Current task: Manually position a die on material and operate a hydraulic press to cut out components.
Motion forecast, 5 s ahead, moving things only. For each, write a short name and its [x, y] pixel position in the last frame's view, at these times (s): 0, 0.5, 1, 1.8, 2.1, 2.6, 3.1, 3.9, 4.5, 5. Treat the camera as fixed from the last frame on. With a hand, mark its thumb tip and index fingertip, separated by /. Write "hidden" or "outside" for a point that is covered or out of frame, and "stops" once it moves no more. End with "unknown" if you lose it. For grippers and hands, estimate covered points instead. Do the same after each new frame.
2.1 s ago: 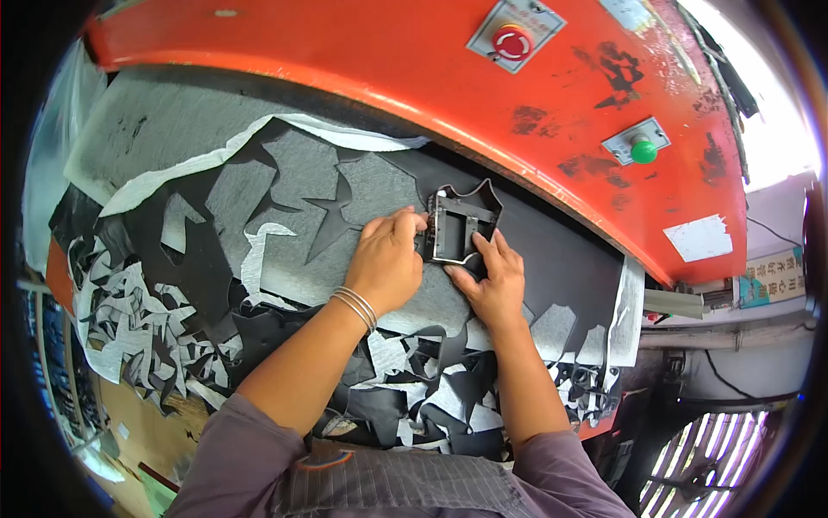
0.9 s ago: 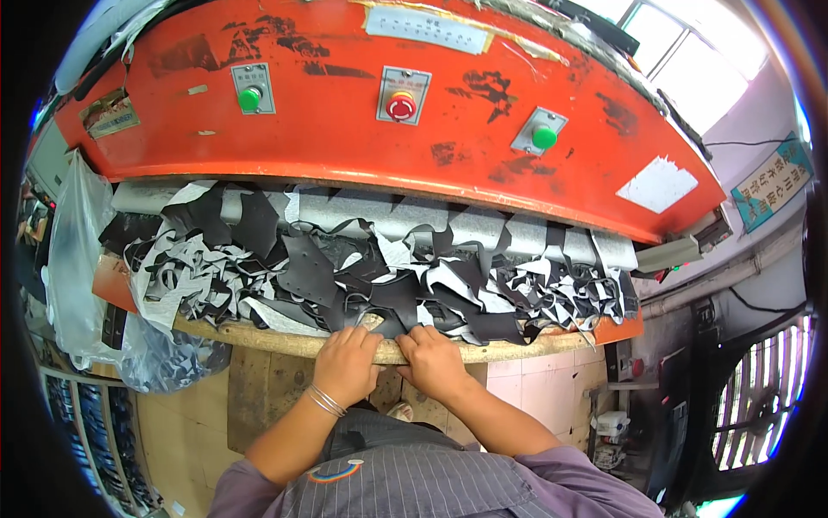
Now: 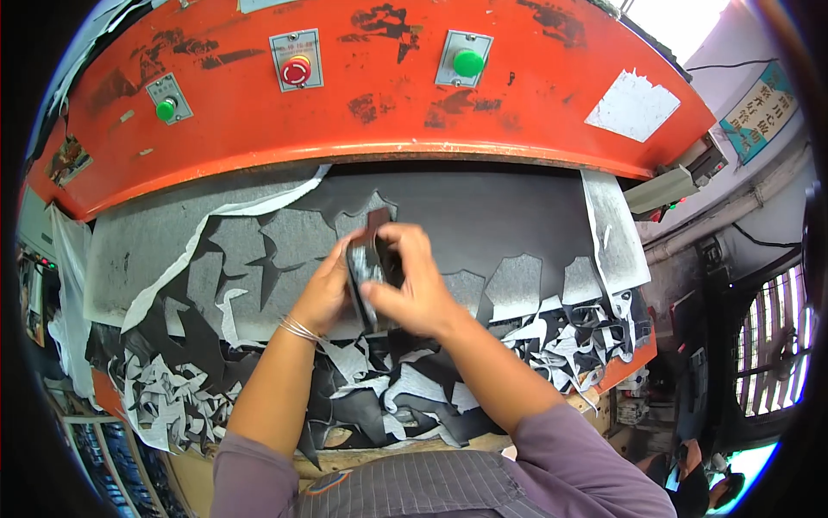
metal cutting die: [371, 265] [385, 326] [387, 341] [442, 235] [438, 238] [435, 231] [419, 276] [426, 250] [428, 240] [455, 377]
sliding press table with wooden handle: [369, 304] [369, 304] [369, 304] [369, 304] [369, 304] [369, 304] [369, 304] [373, 309] [405, 322] [405, 322]
grey-backed cut leather piece: hidden hidden [367, 345] [353, 355] stops
left hand: [346, 250]/[357, 236] [326, 318]/[339, 329] [356, 335]/[354, 326] [392, 250]/[384, 205] [388, 255]/[384, 212] [388, 251]/[385, 210] [129, 245]/[140, 240] [407, 435]/[396, 430] [384, 308]/[387, 293] [452, 370]/[437, 333]
right hand: [370, 292]/[385, 235] [383, 360]/[382, 308] [380, 346]/[380, 300] [437, 290]/[450, 245] [439, 287]/[449, 252] [440, 280]/[447, 246] [518, 187]/[550, 150] [426, 425]/[427, 418] [414, 266]/[445, 226] [478, 416]/[445, 359]

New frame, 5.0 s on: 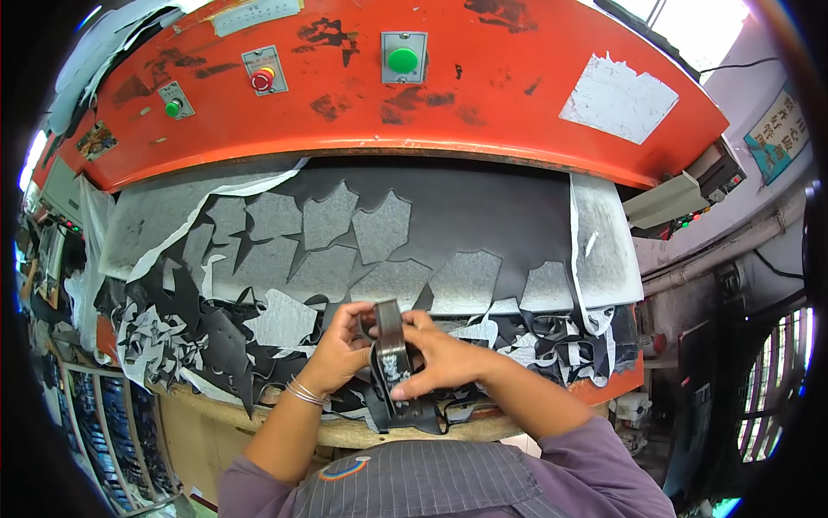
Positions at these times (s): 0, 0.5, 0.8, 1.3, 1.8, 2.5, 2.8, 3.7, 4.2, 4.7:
metal cutting die: [392, 356] [450, 225] [446, 230] [444, 230] [441, 230] hidden hidden [443, 298] [440, 357] [489, 234]
sliding press table with wooden handle: [369, 295] [369, 295] [369, 295] [369, 295] [369, 295] [351, 299] [361, 288] [382, 305] stops
grey-backed cut leather piece: [374, 356] [350, 350] stops
grey-backed cut leather piece: hidden hidden hidden hidden hidden hidden hidden hidden [411, 359] [394, 345]
left hand: [381, 344]/[374, 304] [334, 300]/[324, 266] [399, 243]/[388, 202] [396, 242]/[393, 201] [273, 182]/[275, 169] [376, 434]/[373, 424] [386, 427]/[376, 419] [414, 300]/[409, 274] [405, 347]/[403, 351] [440, 273]/[430, 246]
right hand: [397, 398]/[379, 332] [422, 236]/[460, 214] [449, 256]/[468, 208] unknown

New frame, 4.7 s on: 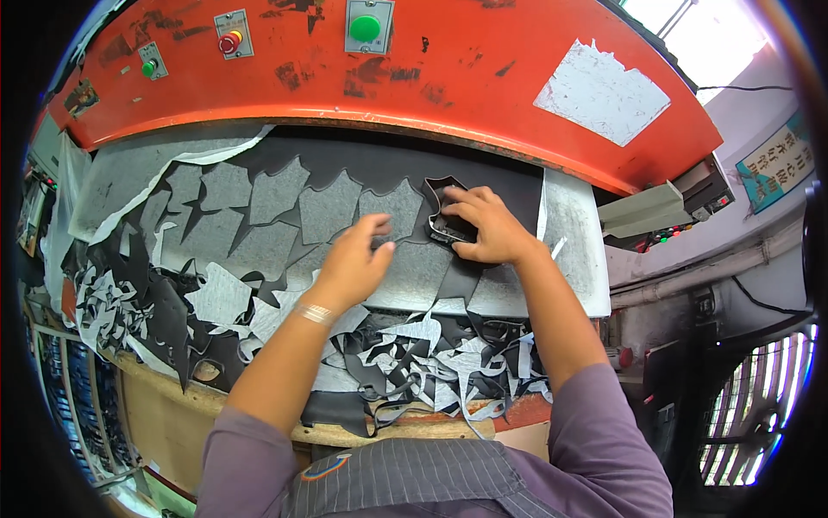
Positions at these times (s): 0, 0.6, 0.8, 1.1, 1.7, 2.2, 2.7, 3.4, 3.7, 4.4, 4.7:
metal cutting die: [449, 211] [454, 218] [454, 216] [449, 208] hidden hidden [427, 219] [421, 344] [479, 240] [489, 244] [490, 248]
sliding press table with wooden handle: [336, 285] [336, 285] [336, 285] [336, 285] [336, 285] [325, 292] [360, 304] stops
grey-backed cut leather piece: [321, 339] [294, 333] stops
grey-backed cut leather piece: hidden hidden hidden hidden hidden hidden hidden [396, 334] [327, 337] [343, 349] [343, 349]
left hand: [388, 249]/[381, 219] [409, 250]/[410, 211] [409, 249]/[410, 210] [377, 223]/[364, 179] [103, 214]/[100, 191] [325, 415]/[320, 408] [325, 386]/[324, 379] [401, 346]/[394, 342] [358, 354]/[336, 324] [448, 300]/[443, 255] [449, 304]/[443, 260]
right hand: [459, 256]/[448, 216] [452, 256]/[483, 216] [455, 256]/[484, 215] [457, 247]/[501, 203] [295, 227]/[339, 185] [391, 416]/[382, 397] [413, 285]/[432, 222] [420, 388]/[424, 332] [465, 285]/[476, 233] [496, 287]/[521, 240] [496, 291]/[522, 248]

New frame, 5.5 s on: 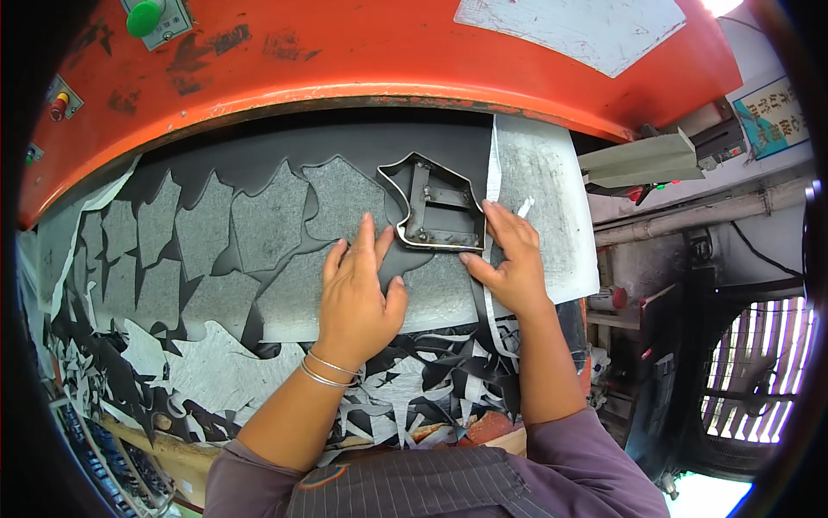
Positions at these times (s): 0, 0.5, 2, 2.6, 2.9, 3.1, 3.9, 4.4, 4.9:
metal cutting die: [435, 205] [433, 195] [430, 239] [425, 326] outside outside hidden hidden hidden
sliding press table with wooden handle: [310, 304] [310, 304] [251, 322] [155, 390] stops
grey-backed cut leather piece: [272, 372] [272, 372] [272, 372] [303, 454] [266, 490] [266, 490] hidden hidden hidden
bunch of cut leather pieces: hidden hidden hidden hidden hidden hidden [190, 395] [114, 359] [97, 396]
black cut leather piece: hidden hidden hidden hidden hidden hidden hidden [266, 418] [298, 478]
left hand: [392, 284]/[365, 216] [397, 275]/[369, 211] [291, 485]/[280, 475] [289, 439]/[252, 417] [394, 492]/[392, 488] [392, 487]/[386, 475] [182, 399]/[163, 387] [106, 370]/[92, 356] [86, 407]/[75, 394]
right hand: [465, 260]/[492, 201] [467, 248]/[483, 196] [390, 469]/[379, 449] [421, 330]/[434, 254] [455, 503]/[420, 424] [414, 514]/[380, 468] [262, 456]/[248, 414] [266, 432]/[256, 409] [311, 489]/[303, 478]

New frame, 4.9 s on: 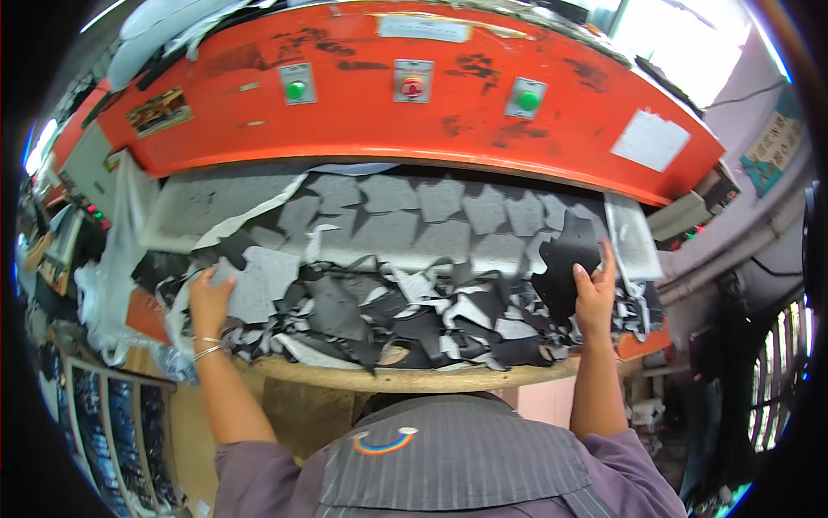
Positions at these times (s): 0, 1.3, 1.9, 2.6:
bunch of cut leather pieces: [259, 282] [390, 426] outside [453, 483]
left hand: [233, 281]/[218, 267] [376, 427]/[368, 404] outside [476, 467]/[454, 467]
right hand: [575, 268]/[580, 244] [405, 419]/[373, 386] [456, 424]/[445, 416] [398, 403]/[399, 392]

